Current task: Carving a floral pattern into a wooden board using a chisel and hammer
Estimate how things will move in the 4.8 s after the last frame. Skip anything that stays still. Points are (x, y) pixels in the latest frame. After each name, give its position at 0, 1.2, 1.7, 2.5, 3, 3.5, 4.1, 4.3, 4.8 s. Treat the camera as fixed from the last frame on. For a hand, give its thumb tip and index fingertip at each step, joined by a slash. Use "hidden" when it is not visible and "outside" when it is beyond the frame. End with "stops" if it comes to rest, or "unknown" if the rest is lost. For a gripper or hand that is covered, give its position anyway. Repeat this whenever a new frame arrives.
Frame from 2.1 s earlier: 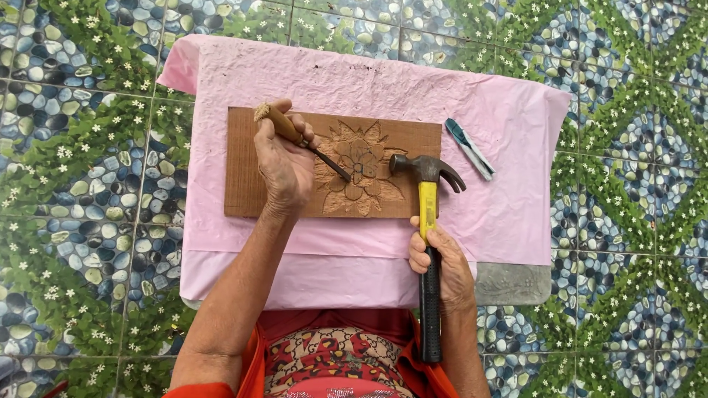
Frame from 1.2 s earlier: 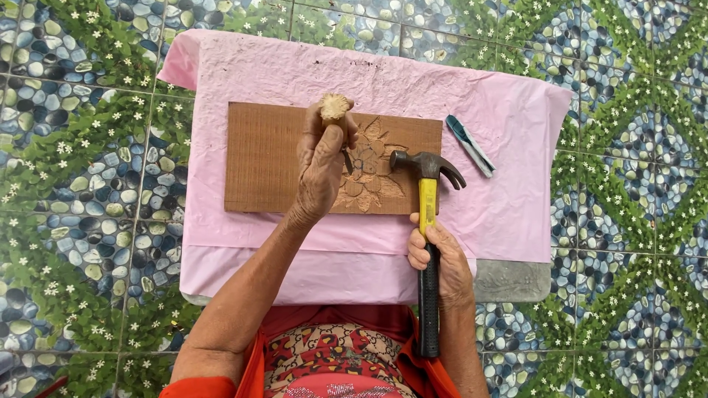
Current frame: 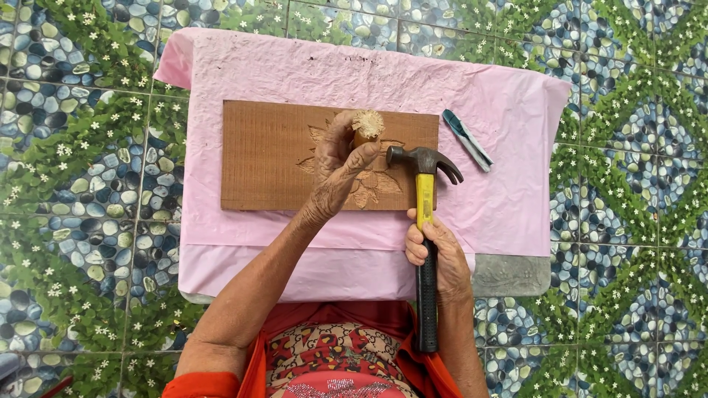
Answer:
wooden-handled chisel: (363, 137) (401, 172) (404, 173) (402, 176) (398, 169) (398, 179) (286, 126) (285, 161) (277, 186)
claw hammer with yellow and black handle: (426, 219) (520, 239) (498, 244) (510, 249) (535, 249) (487, 246) (490, 241) (464, 232) (413, 213)
left hand: (378, 144)/(364, 110) (435, 182)/(430, 165) (441, 182)/(435, 165) (445, 189)/(440, 167) (430, 179)/(426, 162) (428, 195)/(428, 174) (315, 114)/(297, 104) (334, 156)/(335, 141) (336, 183)/(324, 151)
right hand: (424, 225)/(407, 212) (490, 258)/(486, 247) (479, 264)/(471, 255) (488, 270)/(481, 260) (503, 273)/(499, 260) (466, 269)/(460, 257) (471, 258)/(465, 246) (450, 248)/(444, 236) (406, 216)/(397, 210)

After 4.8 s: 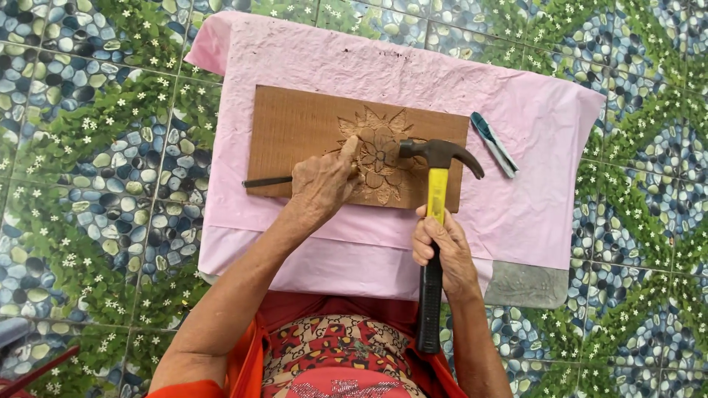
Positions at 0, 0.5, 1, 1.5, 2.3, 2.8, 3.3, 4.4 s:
wooden-handled chisel: (301, 178) (292, 162) (291, 131) (286, 110) (239, 171) (235, 180) (272, 151) (364, 113)
claw hammer with yellow and black handle: (435, 217) (435, 215) (434, 216) (433, 214) (465, 209) (466, 209) (477, 216) (447, 215)
left hand: (360, 179)/(351, 147) (345, 165)/(343, 140) (350, 132)/(331, 114) (333, 106)/(324, 82) (291, 198)/(256, 139) (291, 200)/(265, 157) (306, 151)/(293, 138) (390, 116)/(380, 96)
right hand: (428, 219)/(419, 212) (425, 218)/(417, 212) (425, 218)/(416, 212) (424, 217)/(416, 211) (452, 209)/(452, 206) (454, 211)/(453, 207) (465, 223)/(459, 214) (439, 215)/(433, 214)

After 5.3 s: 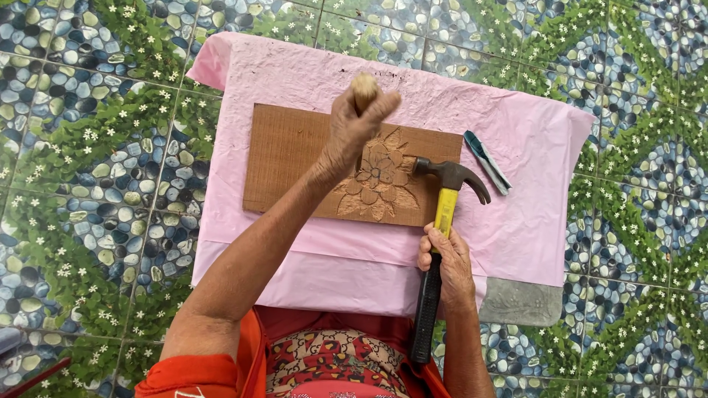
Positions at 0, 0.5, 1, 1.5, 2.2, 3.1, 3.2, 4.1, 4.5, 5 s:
wooden-handled chisel: (362, 119) (340, 112) (340, 112) (352, 119) (327, 131) (344, 140) (345, 140) (360, 147) (370, 163) (376, 167)
left hand: (397, 98)/(386, 102) (321, 59)/(344, 73) (339, 65)/(333, 59) (368, 86)/(362, 90) (283, 78)/(308, 95) (342, 116)/(351, 128) (343, 119)/(352, 127) (380, 146)/(373, 140) (399, 165)/(384, 156) (408, 165)/(390, 153)

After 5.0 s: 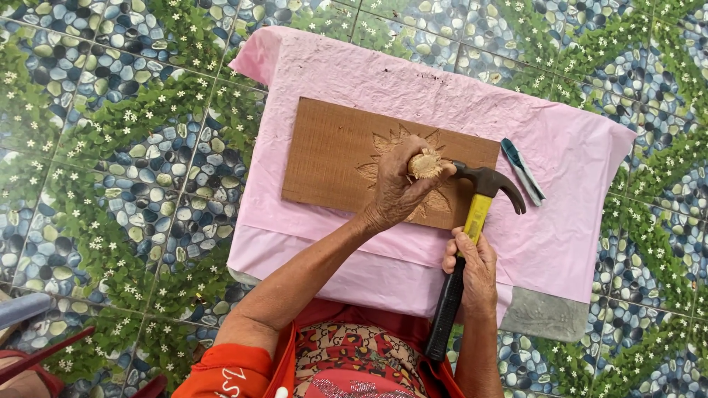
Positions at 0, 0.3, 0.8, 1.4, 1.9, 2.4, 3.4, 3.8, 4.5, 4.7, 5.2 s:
wooden-handled chisel: (418, 167) (426, 177) (445, 197) (416, 166) (407, 153) (417, 166) (434, 212) (432, 206) (425, 204) (425, 201) (416, 183)
claw hammer with yellow and black handle: (470, 235) (472, 234) (564, 295) (540, 294) (526, 288) (521, 293) (499, 323) (490, 323) (489, 329) (476, 305) (498, 324)
left hand: (450, 168)/(433, 155) (463, 183)/(444, 171) (483, 204)/(472, 204) (447, 161)/(438, 162) (436, 150)/(417, 157) (446, 171)/(439, 163) (470, 220)/(450, 224) (467, 210)/(449, 218) (459, 203)/(438, 214) (458, 202)/(440, 211) (450, 176)/(438, 188)
right hand: (460, 233)/(456, 233) (459, 234)/(456, 231) (526, 295)/(524, 292) (508, 294)/(503, 293) (497, 294)/(494, 281) (491, 296)/(490, 286) (467, 315)/(466, 314) (457, 315)/(458, 310) (455, 314)/(454, 322) (451, 303)/(455, 297) (464, 313)/(460, 318)

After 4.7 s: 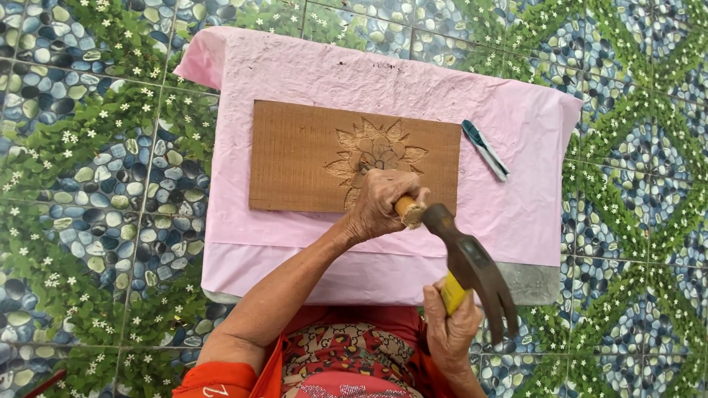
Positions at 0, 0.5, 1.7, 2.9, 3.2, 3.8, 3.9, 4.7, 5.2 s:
wooden-handled chisel: (394, 195) (383, 178) (379, 165) (369, 163) (365, 163) (367, 165) (368, 167) (385, 200) (390, 207)
claw hammer with yellow and black handle: (456, 287) (477, 304) (479, 277) (456, 281) (455, 281) (453, 281) (453, 281) (432, 291) (440, 310)
left hand: (426, 192)/(410, 202) (416, 167)/(405, 179) (410, 155)/(392, 165) (399, 151)/(383, 167) (395, 150)/(378, 166) (397, 155)/(377, 168) (397, 157)/(378, 169) (412, 205)/(393, 208) (424, 211)/(411, 219)
right hand: (431, 290)/(435, 283) (445, 298)/(442, 304) (453, 275)/(460, 288) (433, 282)/(436, 288) (432, 283)/(436, 288) (430, 284)/(434, 281) (430, 284)/(432, 282) (408, 294)/(421, 281) (415, 311)/(422, 296)

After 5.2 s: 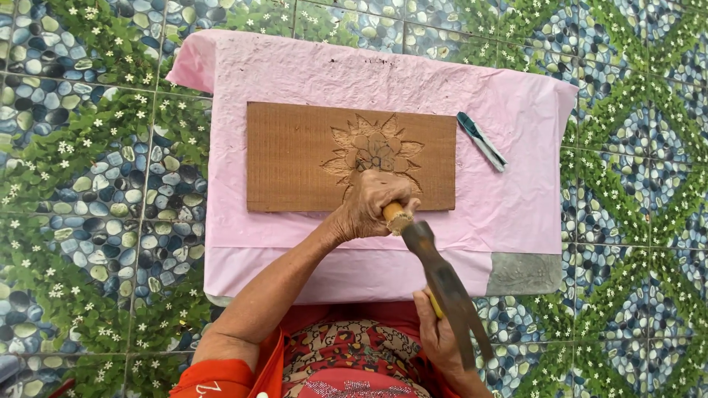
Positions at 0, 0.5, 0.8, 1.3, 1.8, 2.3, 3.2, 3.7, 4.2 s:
wooden-handled chisel: (384, 198) (385, 195) (388, 200) (329, 152) (332, 144) (336, 148) (355, 170) (347, 165) (348, 167)
claw hammer with yellow and black handle: (439, 298) (432, 297) (434, 304) (464, 302) (451, 292) (445, 292) (435, 281) (440, 277) (438, 276)
left hand: (418, 200)/(406, 209) (420, 196)/(412, 206) (422, 199)/(406, 209) (361, 136)/(350, 148) (350, 134)/(336, 134) (353, 138)/(342, 141) (381, 168)/(371, 166) (375, 161)/(365, 165) (375, 164)/(365, 167)
right hand: (414, 300)/(421, 286) (417, 294)/(423, 291) (419, 296)/(432, 304) (434, 296)/(436, 293) (426, 290)/(427, 289) (420, 293)/(427, 288) (410, 285)/(423, 269) (415, 280)/(425, 265) (415, 276)/(420, 271)

